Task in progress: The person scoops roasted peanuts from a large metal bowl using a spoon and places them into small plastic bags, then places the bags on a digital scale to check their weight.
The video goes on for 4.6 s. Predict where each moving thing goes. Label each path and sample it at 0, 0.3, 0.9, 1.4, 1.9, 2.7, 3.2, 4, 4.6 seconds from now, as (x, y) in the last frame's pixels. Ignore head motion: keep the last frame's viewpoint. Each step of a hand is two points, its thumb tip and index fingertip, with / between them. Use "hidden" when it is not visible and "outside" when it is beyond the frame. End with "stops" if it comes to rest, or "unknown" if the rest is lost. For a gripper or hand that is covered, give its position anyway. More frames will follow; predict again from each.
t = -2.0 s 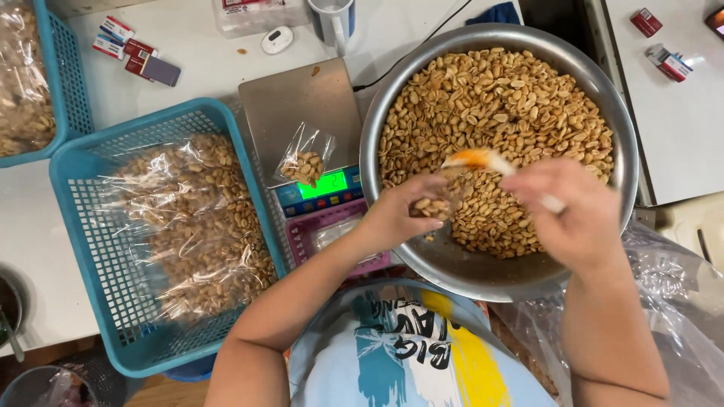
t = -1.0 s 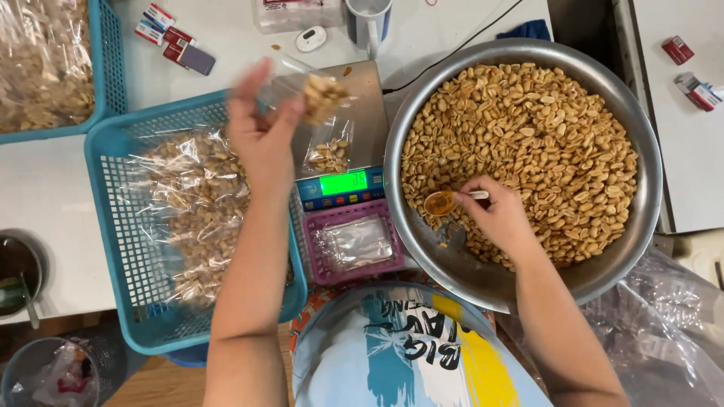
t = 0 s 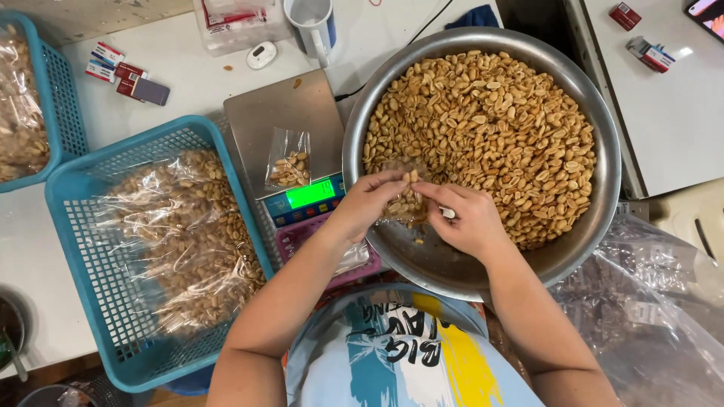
white plastic spoon: (443, 210) (448, 209) (441, 192) (437, 194) (424, 186) (434, 183) (425, 164) (468, 183) (486, 168)
small clear bag of peanuts: (404, 197) (408, 192) (300, 155) (296, 157) (296, 157) (296, 157) (296, 157) (296, 157) hidden
small clear bag of peanuts: (290, 163) (290, 163) (290, 163) (159, 162) (136, 268) (145, 260) stops
small clear bag of peanuts: hidden hidden hidden hidden hidden hidden (334, 244) (412, 210) (300, 147)
left hand: (404, 180)/(412, 170) (411, 172)/(412, 172) (297, 150)/(307, 150) (154, 173)/(169, 164) (129, 271)/(118, 268) (345, 250)/(332, 230) (327, 242)/(332, 241) (404, 213)/(404, 186) (288, 141)/(294, 139)
right hand: (434, 200)/(411, 186) (438, 200)/(417, 180) (444, 183)/(442, 160) (439, 188)/(437, 171) (433, 183)/(429, 178) (426, 176)/(433, 184) (428, 154)/(421, 157) (484, 168)/(475, 174) (508, 181)/(500, 174)

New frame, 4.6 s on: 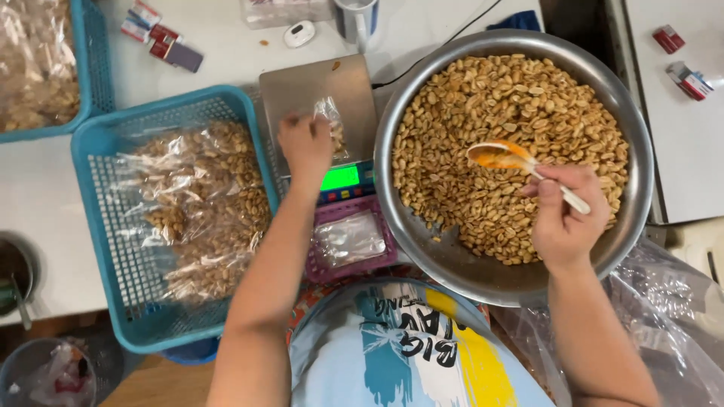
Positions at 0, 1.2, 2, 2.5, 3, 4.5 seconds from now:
white plastic spoon: (527, 165) (447, 192) (451, 169) (500, 173) (482, 205) (433, 192)
small clear bag of peanuts: (329, 127) (325, 144) (325, 144) (325, 144) (325, 144) (330, 118)
small clear bag of peanuts: hidden hidden (327, 232) (411, 199) (447, 210) hidden
left hand: (320, 118)/(325, 118) (260, 207)/(259, 198) (317, 221)/(324, 230) (393, 200)/(389, 200) (473, 222)/(475, 181) (345, 142)/(289, 103)
right hand: (548, 180)/(540, 173) (441, 184)/(456, 190) (461, 156)/(453, 161) (528, 156)/(509, 159) (480, 216)/(475, 209) (439, 184)/(433, 188)

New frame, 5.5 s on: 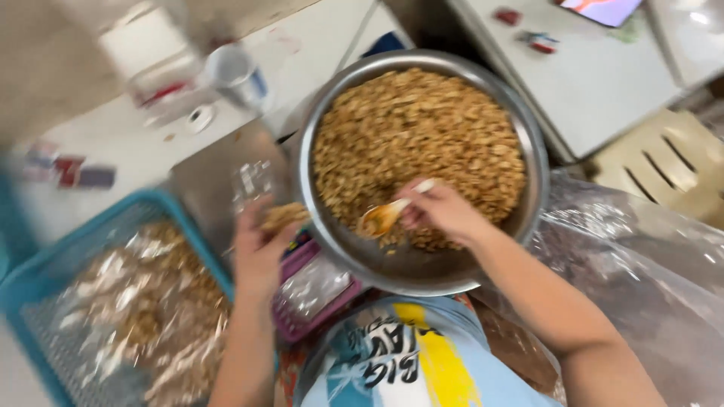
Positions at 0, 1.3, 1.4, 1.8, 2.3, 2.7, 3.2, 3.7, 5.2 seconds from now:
white plastic spoon: (398, 208) (366, 195) (356, 209) (346, 214) (359, 211) (376, 193) (376, 187) (365, 196) (360, 180)
small clear bag of peanuts: (277, 213) (211, 200) (216, 220) (216, 220) (216, 220) (216, 220) (216, 220) (70, 341) (126, 330)
small clear bag of peanuts: hidden hidden (221, 181) (189, 198) (212, 222) (350, 227) (245, 182) (247, 198) (247, 198)
left hand: (298, 227)/(270, 197) (246, 188)/(236, 180) (239, 184)/(216, 173) (159, 207)/(161, 197) (233, 234)/(176, 207) (351, 256)/(330, 198) (237, 182)/(244, 184) (113, 338)/(100, 317) (300, 280)/(302, 276)
right hand: (406, 191)/(400, 198) (375, 193)/(367, 189) (362, 212)/(358, 207) (350, 210)/(347, 212) (367, 194)/(361, 201) (399, 197)/(382, 205) (393, 195)/(386, 194) (379, 199)/(376, 195) (368, 163)/(361, 169)

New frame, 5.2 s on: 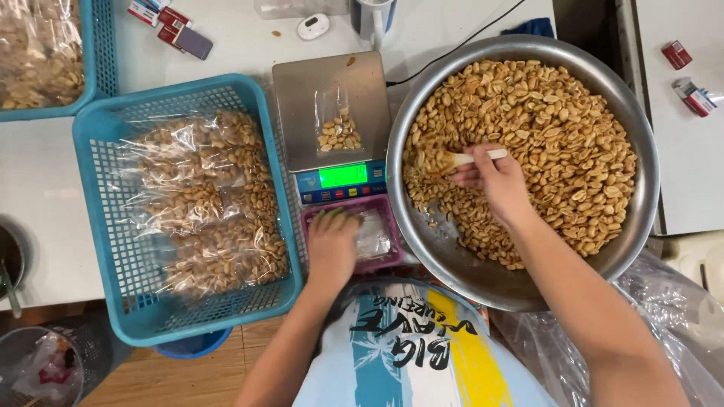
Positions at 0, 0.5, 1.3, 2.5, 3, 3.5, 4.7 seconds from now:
white plastic spoon: (462, 159) (503, 177) (569, 170) (472, 186) (472, 200) (462, 164) (513, 200)
small clear bag of peanuts: (337, 127) (337, 127) (337, 127) (203, 200) hidden hidden hidden
small clear bag of peanuts: (364, 230) (402, 210) (442, 189) (337, 128) stops
small clear bag of peanuts: hidden hidden hidden hidden hidden (368, 233) (477, 200)
left hand: (358, 229)/(361, 226) (399, 213)/(396, 191) (443, 175)/(456, 168) (230, 204)/(210, 186) (364, 241)/(359, 220) (348, 235)/(355, 231) (488, 227)/(481, 185)
right hand: (481, 145)/(467, 149) (533, 163)/(513, 165) (582, 191)/(573, 186) (483, 186)/(480, 182) (475, 186)/(474, 196) (476, 153)/(466, 157) (511, 222)/(505, 209)

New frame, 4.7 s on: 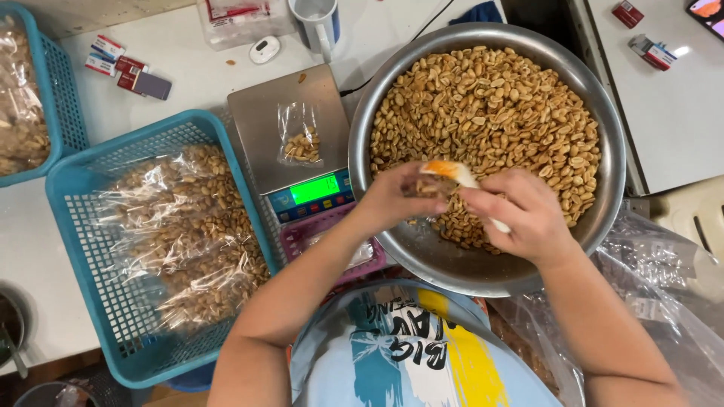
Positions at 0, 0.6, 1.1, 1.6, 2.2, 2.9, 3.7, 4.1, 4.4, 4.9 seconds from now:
white plastic spoon: (469, 184) (424, 184) (423, 174) (491, 161) (452, 183) (437, 198) (438, 200) (451, 211) (458, 226) (462, 234)
small clear bag of peanuts: (300, 141) (280, 126) (299, 138) (406, 194) (418, 208) (414, 225) (296, 161) stops
small clear bag of peanuts: (431, 190) (298, 156) (298, 156) (298, 156) (298, 156) (298, 156) (292, 106) (391, 175) (420, 194) (425, 203)
left hand: (449, 215)/(440, 174) (293, 124)/(283, 114) (266, 135)/(279, 133) (410, 226)/(395, 153) (410, 231)/(411, 174) (428, 241)/(423, 206) (277, 112)/(232, 78) (404, 183)/(384, 146) (428, 207)/(428, 172) (431, 207)/(443, 187)
right hand: (471, 206)/(463, 194) (424, 187)/(427, 183) (439, 162)/(431, 166) (508, 166)/(495, 163) (446, 186)/(449, 189) (425, 213)/(426, 210) (433, 207)/(424, 196) (445, 202)/(443, 197) (448, 216)/(439, 208) (455, 225)/(440, 208)

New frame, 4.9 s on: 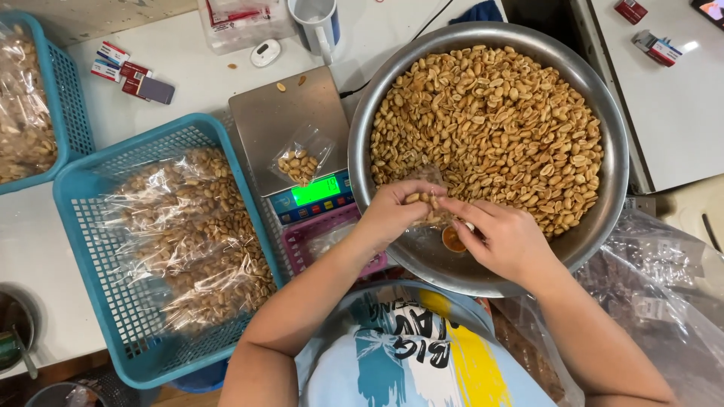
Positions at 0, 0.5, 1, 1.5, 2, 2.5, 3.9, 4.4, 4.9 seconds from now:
white plastic spoon: (464, 232) (469, 234) (480, 208) (456, 206) (434, 194) (426, 192) (501, 218) (485, 224) (457, 204)
small clear bag of peanuts: (301, 162) (301, 162) (301, 162) (195, 135) (200, 235) hidden hidden hidden hidden
small clear bag of peanuts: (427, 201) (433, 208) (347, 158) (311, 148) stops
left hand: (433, 205)/(445, 185) (447, 202)/(451, 198) (360, 154)/(362, 150) (186, 153)/(202, 134) (223, 240)/(213, 230) (256, 109)/(252, 105) unknown
right hand: (457, 223)/(442, 206) (466, 226)/(451, 210) (475, 202)/(466, 173) (456, 201)/(453, 174) (440, 196)/(439, 189) (432, 192)/(427, 189) (489, 209)/(508, 223) (478, 219)/(491, 226) (456, 190)/(459, 199)

